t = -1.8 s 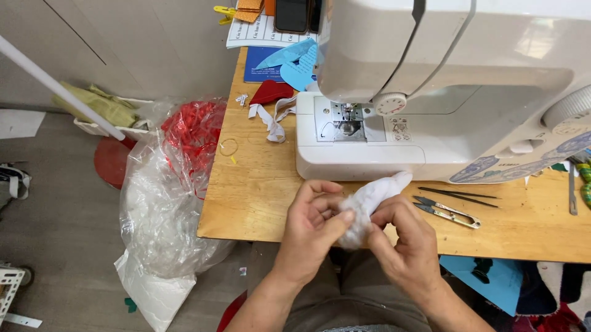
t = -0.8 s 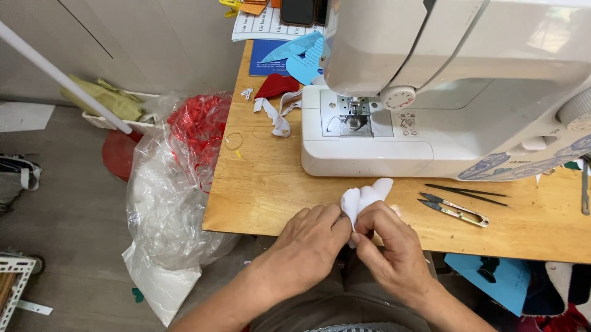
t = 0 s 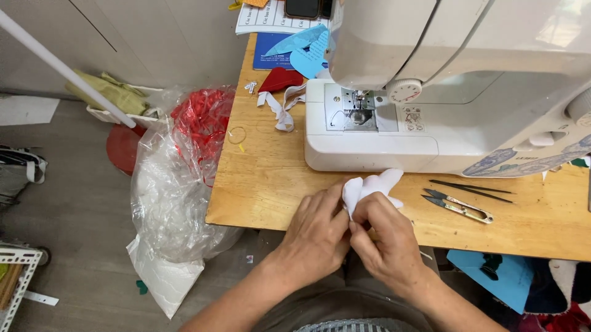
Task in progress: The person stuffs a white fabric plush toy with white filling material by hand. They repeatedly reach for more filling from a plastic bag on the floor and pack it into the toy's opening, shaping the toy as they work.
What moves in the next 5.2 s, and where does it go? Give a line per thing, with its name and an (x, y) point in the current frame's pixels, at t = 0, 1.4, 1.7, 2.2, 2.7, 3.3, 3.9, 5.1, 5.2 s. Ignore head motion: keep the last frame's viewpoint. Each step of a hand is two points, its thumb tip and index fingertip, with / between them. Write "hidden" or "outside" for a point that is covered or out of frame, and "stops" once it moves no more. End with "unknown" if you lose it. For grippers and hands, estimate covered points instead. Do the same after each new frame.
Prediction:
white fabric plush toy: (368, 191) (406, 194) (413, 198) (406, 200) (404, 200) (420, 198) (401, 200) (411, 205) (414, 201)
left hand: (350, 225)/(355, 200) (377, 258)/(389, 226) (374, 241)/(380, 224) (381, 249)/(379, 236) (373, 244)/(399, 211) (385, 263)/(398, 244) (370, 230)/(390, 207) (378, 205)/(379, 190) (384, 206)/(397, 186)
right hand: (356, 220)/(362, 229) (421, 229)/(378, 169) (450, 156)/(430, 126) (427, 181)/(410, 141) (420, 176)/(400, 145) (422, 209)/(408, 163) (418, 209)/(413, 159) (415, 226)/(426, 182) (434, 219)/(452, 176)

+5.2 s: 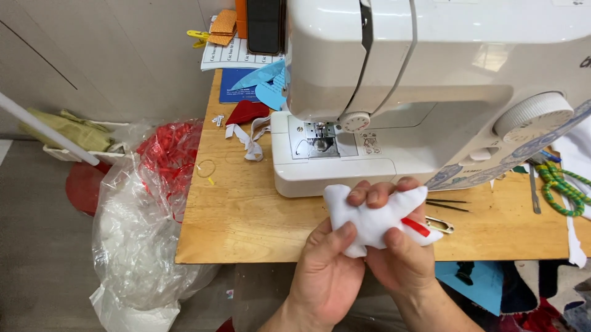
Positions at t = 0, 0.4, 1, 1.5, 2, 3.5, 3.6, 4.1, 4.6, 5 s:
white fabric plush toy: (374, 219) (374, 213) (383, 214) (395, 224) (384, 234) (395, 216) (391, 219) (378, 208) (372, 220) (378, 214)
left hand: (348, 227)/(359, 205) (352, 225)/(367, 196) (367, 237)/(362, 192) (367, 231)/(364, 218) (349, 231)/(364, 194) (373, 226)/(386, 206) (369, 220)/(380, 213) (350, 211)/(361, 201) (358, 238)/(362, 230) (345, 245)/(359, 239)
right hand: (391, 235)/(403, 193) (389, 231)/(397, 178) (389, 237)/(407, 215) (400, 252)/(417, 221) (381, 256)/(395, 231) (434, 188)/(374, 171) (439, 192)/(366, 174) (415, 192)/(357, 180) (403, 194)/(363, 190) (418, 188)/(385, 169)

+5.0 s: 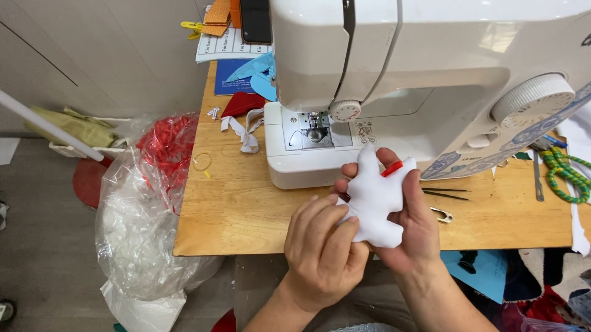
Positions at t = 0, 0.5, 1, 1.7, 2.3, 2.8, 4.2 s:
white fabric plush toy: (374, 200) (368, 204) (358, 195) (364, 196) (359, 198) (364, 197) (362, 206)
left hand: (340, 231)/(354, 224) (337, 231)/(343, 227) (340, 224)/(328, 197) (334, 205)/(344, 192) (336, 192)/(342, 201) (353, 215)/(353, 208) (339, 242)/(337, 228)
right hand: (416, 173)/(382, 155) (380, 217)/(360, 148) (359, 202)/(361, 152) (386, 178)/(370, 146) (373, 183)/(358, 169) (381, 173)/(356, 168) (392, 192)/(360, 192)

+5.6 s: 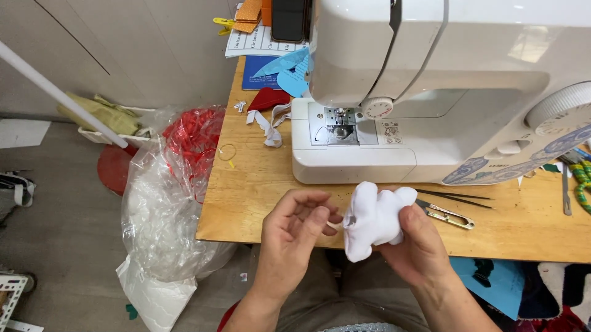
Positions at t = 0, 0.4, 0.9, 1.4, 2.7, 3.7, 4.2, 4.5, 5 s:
white fabric plush toy: (377, 219) (357, 218) (350, 222) (337, 208) (334, 210) (342, 211) (341, 218) stops
left hand: (326, 211)/(329, 198) (328, 214)/(335, 195) (316, 216)/(320, 221) (318, 214)/(315, 203) (312, 246)/(309, 233) (184, 212)/(183, 210) (184, 223)/(181, 209) (193, 203)/(192, 205) (145, 204)/(135, 197)
right hand: (406, 211)/(372, 204) (376, 219)/(375, 193) (369, 212)/(373, 195) (330, 234)/(339, 231) (367, 215)/(365, 215) (373, 211)/(373, 216) (366, 215)/(369, 221) (374, 217)/(373, 221) (375, 213)/(375, 218)

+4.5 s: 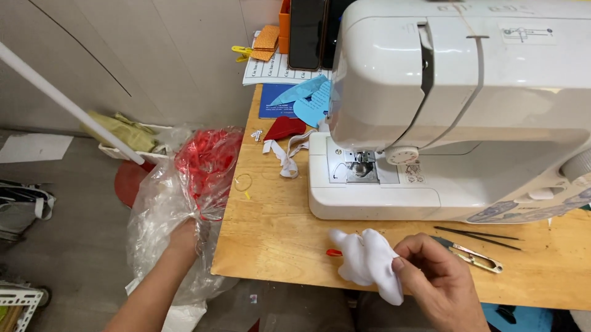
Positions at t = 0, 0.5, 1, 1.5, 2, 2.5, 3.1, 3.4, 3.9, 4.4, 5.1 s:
white fabric plush toy: (367, 262) (365, 260) (367, 257) (362, 243) (358, 245) (359, 251) (364, 243) (365, 242) (371, 245) (374, 241) (377, 243)
wad of white fiber filling: hidden (179, 232) (195, 260) (367, 317) (347, 294) (338, 289) (354, 286) (367, 273) (349, 281) (353, 271) (360, 277)
left hand: (207, 229)/(205, 230) (161, 236)/(151, 229) (189, 278)/(195, 253) outside/(353, 291) (358, 308)/(335, 255) (339, 282)/(327, 277) (352, 278)/(350, 272) (346, 273)/(354, 267) (358, 279)/(348, 252) (352, 264)/(357, 255) (350, 265)/(366, 263)
right hand: (396, 261)/(396, 266) (397, 258)/(398, 263) (396, 255)/(397, 262) (382, 276)/(392, 268) (370, 280)/(368, 270) (363, 288)/(363, 289) (373, 273)/(371, 269) (374, 270)/(374, 272) (372, 278)/(367, 279) (369, 271)/(369, 272) (376, 274)/(375, 279)

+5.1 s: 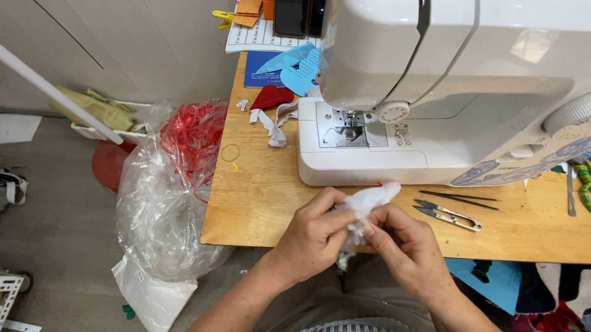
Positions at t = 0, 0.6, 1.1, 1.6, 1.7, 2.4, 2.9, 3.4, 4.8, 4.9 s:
wad of white fiber filling: (352, 232) (358, 224) (352, 224) (350, 217) (354, 224) (364, 232) (355, 230) (363, 223) (350, 206) (364, 218)
left hand: (342, 222)/(358, 219) (349, 242)/(366, 218) (346, 221)/(360, 210) (347, 234)/(364, 213) (343, 219)/(356, 221) (355, 229)/(365, 230) (347, 217)/(346, 201) (349, 236)/(371, 216) (352, 212)/(345, 200) (347, 221)/(365, 210)
right hand: (366, 229)/(365, 235) (375, 226)/(376, 232) (366, 230)/(368, 237) (369, 228)/(372, 235) (364, 230)/(368, 235) (383, 227)/(383, 231) (367, 228)/(375, 239) (384, 224)/(384, 227) (376, 219)/(374, 225) (379, 221)/(377, 223)

